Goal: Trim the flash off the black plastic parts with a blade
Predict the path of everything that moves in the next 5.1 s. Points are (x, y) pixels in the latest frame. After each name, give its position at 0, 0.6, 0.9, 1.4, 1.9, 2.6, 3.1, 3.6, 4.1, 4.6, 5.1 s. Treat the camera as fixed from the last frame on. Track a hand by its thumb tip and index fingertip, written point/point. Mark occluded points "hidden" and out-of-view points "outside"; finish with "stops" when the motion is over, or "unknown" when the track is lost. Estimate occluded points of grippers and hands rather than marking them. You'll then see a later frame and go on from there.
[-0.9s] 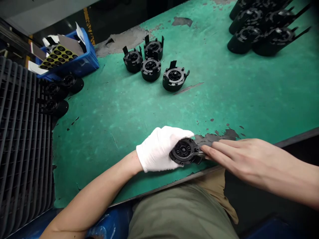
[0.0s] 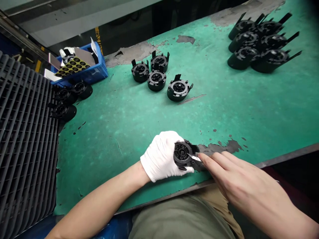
round black plastic housing with tabs: (184, 155) (184, 154) (191, 154) stops
slim metal trimming blade: (198, 159) (197, 153) (205, 148) (208, 151) (211, 149) (206, 149) (206, 150) (204, 148) (206, 147) (210, 148) (208, 161)
left hand: (198, 174)/(184, 147) (194, 170)/(185, 147) (193, 170)/(184, 144) (207, 179)/(189, 145) (200, 165)/(190, 140) (201, 173)/(195, 149) (202, 170)/(194, 151) (201, 169)/(195, 150) (203, 169)/(193, 152) (203, 176)/(192, 144) (205, 180)/(194, 142)
right hand: (222, 167)/(199, 156) (215, 160)/(198, 150) (222, 157)/(204, 143) (213, 156)/(206, 149) (219, 154)/(208, 144) (218, 152)/(202, 144) (228, 154)/(205, 145) (235, 157)/(204, 146) (232, 151)/(203, 146) (227, 152)/(206, 148) (233, 170)/(206, 153)

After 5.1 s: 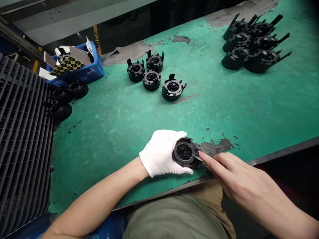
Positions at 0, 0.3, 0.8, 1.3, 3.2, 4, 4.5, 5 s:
slim metal trimming blade: (200, 159) (199, 158) (197, 153) (199, 156) hidden (202, 157) (207, 153) (215, 172)
left hand: (198, 177)/(188, 140) (198, 175)/(189, 142) (197, 173)/(189, 141) (194, 168)/(192, 140) (187, 175)/(196, 151) (194, 184)/(193, 145) stops
right hand: (224, 167)/(198, 151) (233, 169)/(201, 152) (225, 161)/(197, 144) (229, 167)/(200, 147) unknown

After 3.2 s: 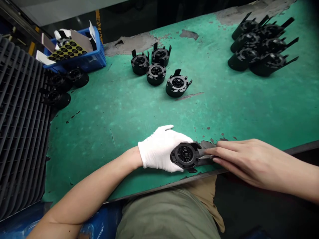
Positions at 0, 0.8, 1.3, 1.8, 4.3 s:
round black plastic housing with tabs: (185, 155) (185, 156) (185, 155) (185, 155) (152, 118)
slim metal trimming blade: hidden (200, 155) (206, 152) (213, 169) hidden
left hand: (184, 172)/(195, 149) (191, 180)/(192, 143) (193, 180)/(193, 145) (193, 180)/(194, 144) (168, 135)/(164, 112)

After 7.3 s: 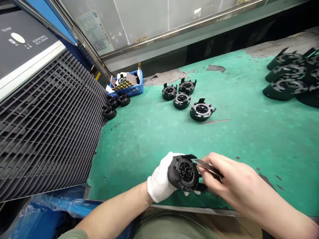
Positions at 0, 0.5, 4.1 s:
round black plastic housing with tabs: (185, 175) (180, 174) (179, 151)
slim metal trimming blade: (209, 169) (219, 176) (229, 180)
right hand: (203, 167)/(205, 174) (207, 173)/(204, 175) (231, 183)/(219, 176)

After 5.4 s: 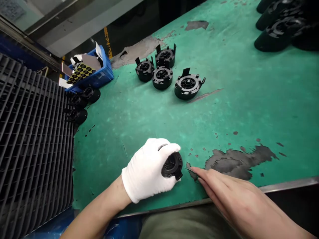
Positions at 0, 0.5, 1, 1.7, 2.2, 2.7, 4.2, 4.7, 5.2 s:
round black plastic housing with tabs: (171, 165) (170, 165) (167, 164) (168, 164) (169, 165) (163, 158) (168, 172) stops
slim metal trimming blade: (193, 173) (183, 176) (186, 173) (183, 172) (183, 175) (194, 167) hidden (178, 176) (177, 191)
left hand: (174, 173)/(180, 149) (172, 172)/(179, 150) (174, 177)/(175, 151) (170, 174)/(177, 147) (171, 175)/(178, 149) (174, 182)/(162, 146) (169, 186)/(170, 167) stops
right hand: (205, 184)/(188, 171) (210, 191)/(184, 173) (192, 177)/(193, 185) (187, 175)/(192, 191) (181, 175)/(186, 191) (198, 169)/(184, 166) unknown

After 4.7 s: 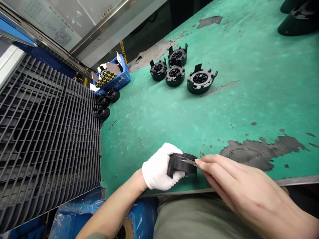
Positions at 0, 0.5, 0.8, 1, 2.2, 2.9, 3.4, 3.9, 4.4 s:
slim metal trimming blade: (192, 163) (191, 175) (198, 172) (193, 164) hidden (196, 169) (194, 178) (196, 161) (196, 162)
right hand: (208, 172)/(198, 169) (209, 182)/(196, 178) (210, 183)/(202, 178) (207, 170)/(199, 167) unknown

